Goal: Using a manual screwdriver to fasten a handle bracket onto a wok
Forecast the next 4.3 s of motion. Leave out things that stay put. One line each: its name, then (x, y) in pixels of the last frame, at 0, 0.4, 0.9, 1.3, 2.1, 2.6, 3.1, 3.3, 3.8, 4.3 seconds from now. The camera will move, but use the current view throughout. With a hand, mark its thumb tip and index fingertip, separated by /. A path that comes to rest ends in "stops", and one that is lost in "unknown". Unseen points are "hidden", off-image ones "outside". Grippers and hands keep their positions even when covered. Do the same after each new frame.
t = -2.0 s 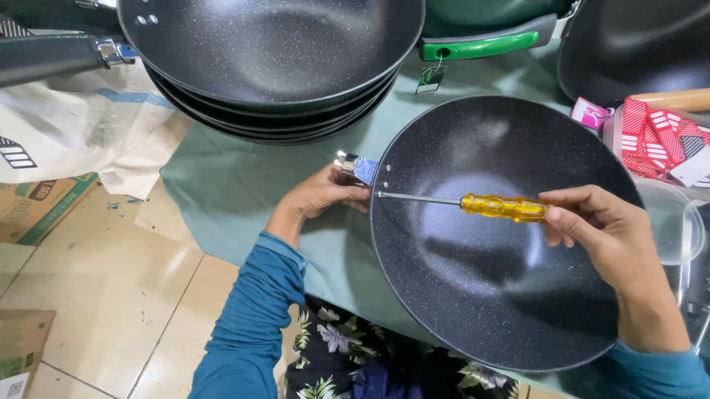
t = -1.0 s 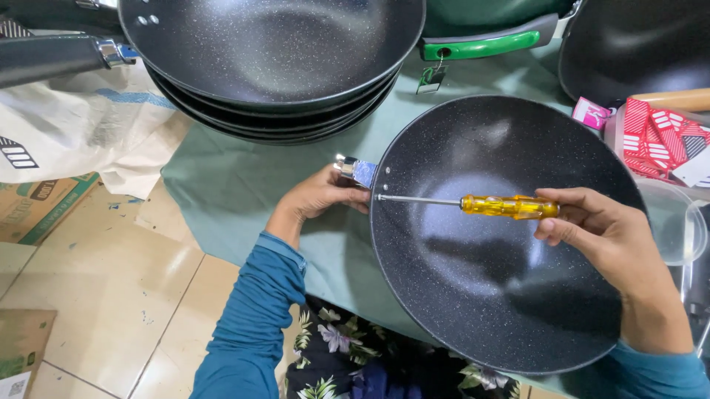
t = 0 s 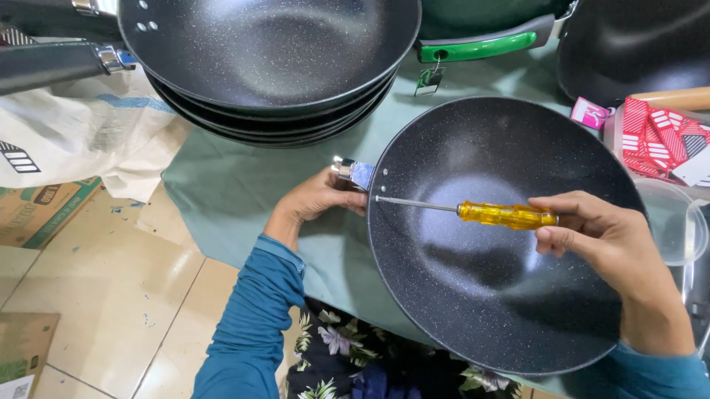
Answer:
right hand: (541, 238)/(532, 205) (544, 224)/(539, 209) (545, 228)/(540, 197) (544, 222)/(536, 202) (550, 219)/(544, 202) (548, 223)/(545, 192) (547, 221)/(539, 193) (545, 224)/(542, 188) (552, 211)/(539, 199) (545, 222)/(539, 197)

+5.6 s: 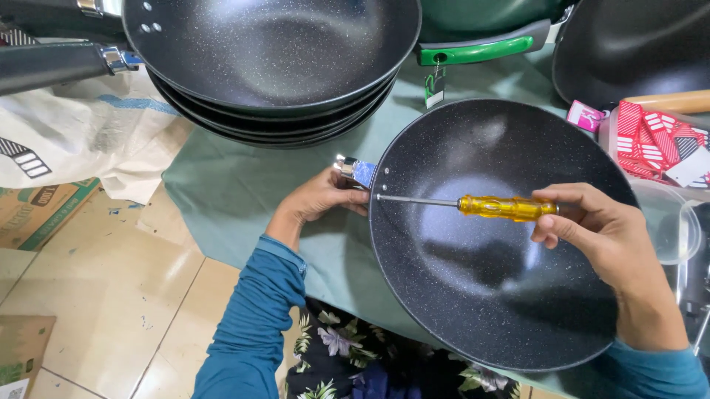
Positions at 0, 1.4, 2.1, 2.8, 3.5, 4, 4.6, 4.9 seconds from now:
left hand: (367, 201)/(375, 184) (368, 201)/(376, 185) (369, 200)/(378, 186) (375, 192)/(380, 182) (374, 191)/(383, 186) (374, 193)/(382, 182) (374, 192)/(384, 189) (370, 184)/(376, 179)
right hand: (544, 225)/(537, 197) (536, 231)/(526, 199) (546, 213)/(522, 200) (548, 215)/(541, 204) (545, 222)/(539, 196) (545, 221)/(535, 199) (541, 216)/(529, 191) (539, 216)/(529, 192)

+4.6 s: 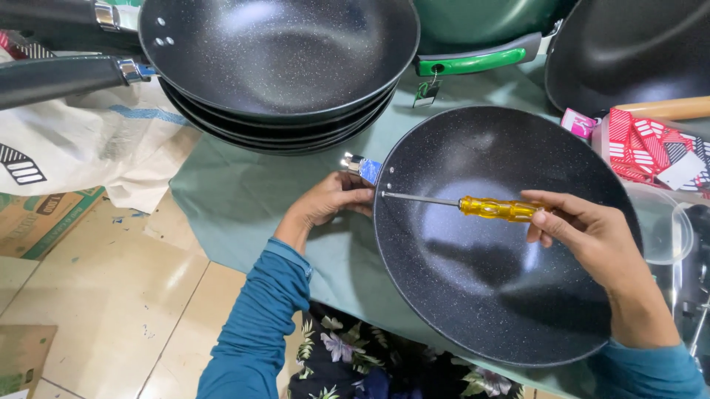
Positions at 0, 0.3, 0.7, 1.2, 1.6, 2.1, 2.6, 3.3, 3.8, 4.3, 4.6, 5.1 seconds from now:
yellow-handled screwdriver: (475, 206) (477, 205) (487, 188) (481, 184) (482, 182) (478, 184) stops
left hand: (375, 196)/(384, 194) (371, 189)/(376, 184) (380, 181)/(388, 165) (378, 178)/(382, 166) (379, 178)/(383, 165) (377, 180)/(382, 164) (376, 180)/(377, 175) (373, 179)/(375, 175) (372, 178)/(369, 179) (369, 181)/(366, 177) (367, 180)/(364, 176) (372, 177)/(375, 165)
right hand: (536, 218)/(524, 194) (534, 218)/(524, 195) (545, 200)/(535, 182) (541, 194)/(532, 178) (542, 192)/(532, 176) (535, 199)/(531, 179) (534, 214)/(536, 179) (538, 214)/(540, 179) (540, 199)/(535, 184) (540, 199)/(532, 184) (541, 199)/(537, 178) (539, 198)/(535, 185)

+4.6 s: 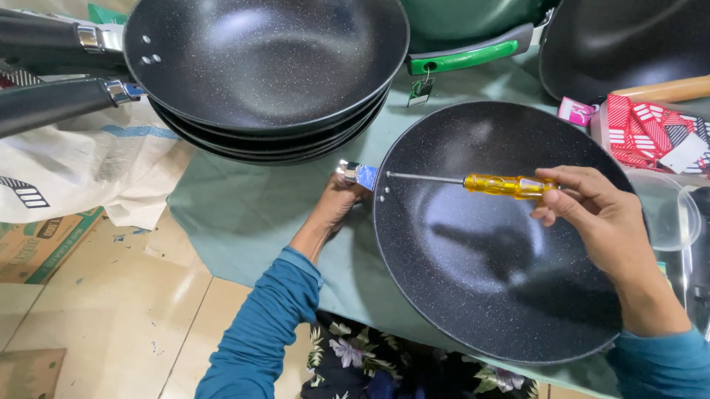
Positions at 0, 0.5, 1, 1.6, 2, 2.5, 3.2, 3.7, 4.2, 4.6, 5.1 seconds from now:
left hand: (370, 185)/(367, 182) (375, 182)/(378, 170) (374, 185)/(375, 177) (373, 183)/(378, 171) (373, 185)/(376, 177) (374, 187)/(375, 181) (378, 191)/(384, 183) (378, 194)/(383, 188) stops
right hand: (549, 196)/(543, 175) (548, 195)/(542, 182) (548, 205)/(550, 174) (548, 208)/(552, 173) (543, 209)/(542, 177) (545, 202)/(540, 182) (550, 203)/(543, 184) (547, 202)/(541, 184) (545, 204)/(539, 184) (549, 201)/(543, 192) (550, 209)/(548, 175)

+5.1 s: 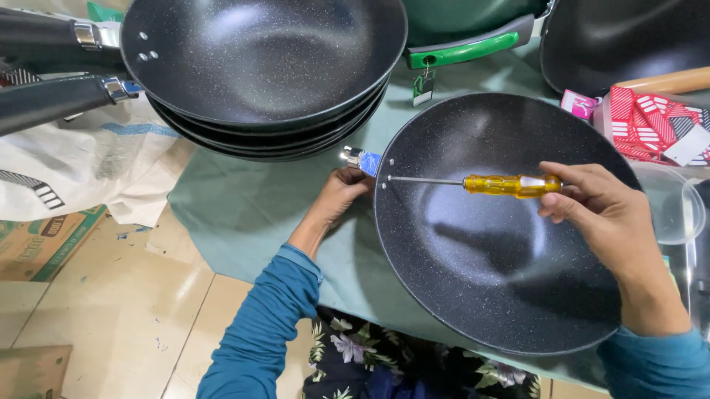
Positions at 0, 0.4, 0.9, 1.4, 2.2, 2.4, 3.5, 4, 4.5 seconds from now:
yellow-handled screwdriver: (479, 184) (478, 186) (479, 185) (479, 188) (485, 157) (485, 161) (483, 168) stops
left hand: (374, 188)/(378, 184) (374, 188)/(380, 183) (375, 187)/(382, 179) (378, 187)/(381, 184) (379, 174)/(382, 160) (380, 173)/(383, 160) (377, 177)/(379, 163) stops
right hand: (547, 201)/(545, 167) (546, 199)/(543, 176) (547, 193)/(538, 172) (536, 203)/(528, 176) (548, 159)/(540, 138) (549, 162)/(541, 142) (546, 187)/(544, 151) (546, 181)/(537, 160) (549, 194)/(541, 158)

